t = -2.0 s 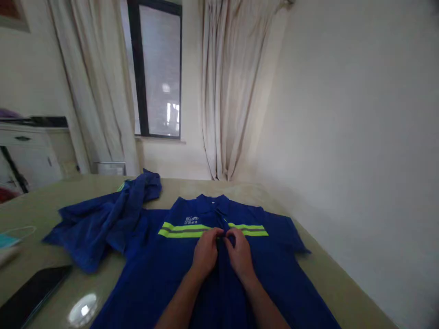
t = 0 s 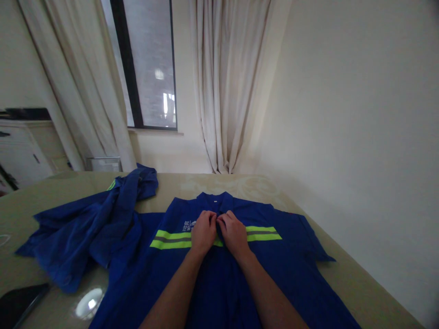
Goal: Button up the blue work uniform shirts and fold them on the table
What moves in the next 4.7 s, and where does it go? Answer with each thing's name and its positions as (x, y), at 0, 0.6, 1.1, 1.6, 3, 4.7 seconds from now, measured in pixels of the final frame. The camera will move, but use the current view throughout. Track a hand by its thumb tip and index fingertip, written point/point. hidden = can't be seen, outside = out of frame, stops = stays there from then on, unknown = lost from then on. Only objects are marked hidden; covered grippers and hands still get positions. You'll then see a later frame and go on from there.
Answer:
blue work shirt with reflective stripes: (219, 263) (221, 264) (223, 263) (224, 263) (225, 273) (225, 265)
left hand: (214, 216)/(217, 217) (214, 215)/(221, 215) (220, 224)/(224, 221) (225, 239)/(228, 226) (221, 239)/(225, 234) unknown
right hand: (220, 218)/(217, 221) (223, 217)/(222, 220) (237, 209)/(234, 205) (232, 211)/(232, 206) outside/(231, 279) unknown

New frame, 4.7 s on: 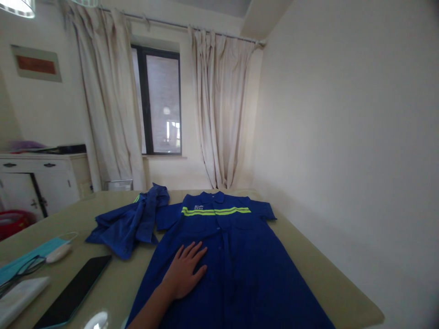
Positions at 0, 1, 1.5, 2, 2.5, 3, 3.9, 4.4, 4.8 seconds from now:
blue work shirt with reflective stripes: (221, 249) (221, 249) (221, 249) (221, 249) (221, 259) (216, 273) (222, 267) (221, 291) (202, 295)

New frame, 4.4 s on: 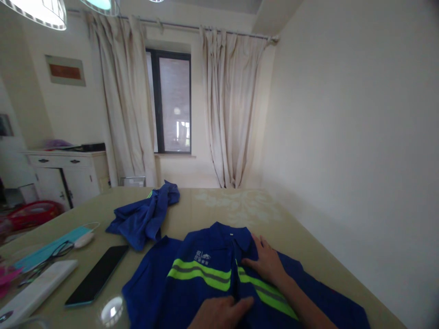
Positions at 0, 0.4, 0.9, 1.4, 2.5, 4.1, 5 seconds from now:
blue work shirt with reflective stripes: (230, 288) (211, 290) (169, 209) (156, 218) (156, 218) (160, 218) (215, 228)
right hand: (245, 260)/(252, 234) (238, 264)/(231, 258) (183, 158)/(186, 152) (210, 243)/(208, 241) (217, 241)/(210, 241) (226, 223)/(221, 228) (251, 218)/(247, 209)

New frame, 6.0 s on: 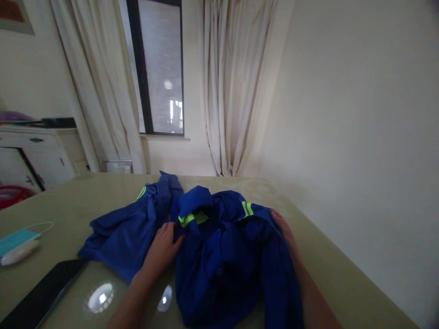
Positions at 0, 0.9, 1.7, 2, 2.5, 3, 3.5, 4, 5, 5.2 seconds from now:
blue work shirt with reflective stripes: (230, 256) (218, 258) (226, 288) (230, 286) (232, 280) (229, 283) (222, 258) (225, 270) (233, 266) (232, 279)
left hand: (180, 234)/(178, 227) (149, 220)/(152, 212) (200, 260)/(210, 241) (189, 227)/(189, 222) (193, 221)/(192, 211) (185, 231)/(184, 226) (205, 188)/(196, 172) outside/(213, 269) (154, 267)/(165, 255) (153, 296)/(162, 281)

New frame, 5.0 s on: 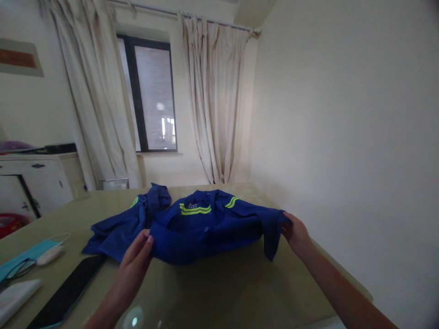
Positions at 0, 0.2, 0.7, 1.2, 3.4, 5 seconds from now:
blue work shirt with reflective stripes: (211, 228) (212, 237) (216, 239) (217, 235) (209, 237) (211, 227)
left hand: (163, 241)/(168, 238) (163, 258)/(167, 256) (209, 261)/(199, 239) (192, 280)/(196, 243) (195, 261)/(200, 263) (178, 191)/(175, 184)
right hand: (278, 214)/(278, 217) (280, 216)/(280, 218) (264, 255)/(268, 222) (280, 208)/(268, 207) (229, 219)/(227, 214) (243, 194)/(237, 191)

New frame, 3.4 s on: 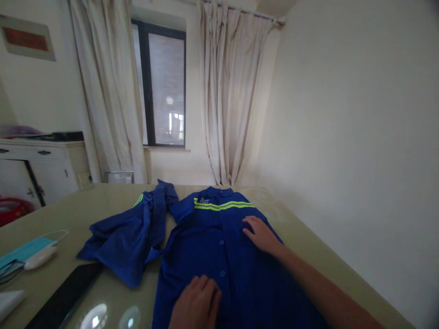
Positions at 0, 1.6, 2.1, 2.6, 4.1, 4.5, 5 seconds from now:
blue work shirt with reflective stripes: (223, 251) (224, 238) (224, 243) (218, 243) (221, 243) (221, 237) (220, 238)
left hand: (208, 283)/(213, 285) (188, 192)/(185, 184) (209, 235)/(204, 222) (202, 240)/(202, 225) (195, 239)/(202, 231) (222, 254)/(215, 236) (184, 249)/(176, 257)
right hand: (245, 230)/(242, 224) (260, 201)/(254, 197) (262, 200)/(251, 211) (256, 194)/(253, 197) (220, 273)/(222, 245) (222, 243)/(221, 229) (233, 228)/(233, 230)

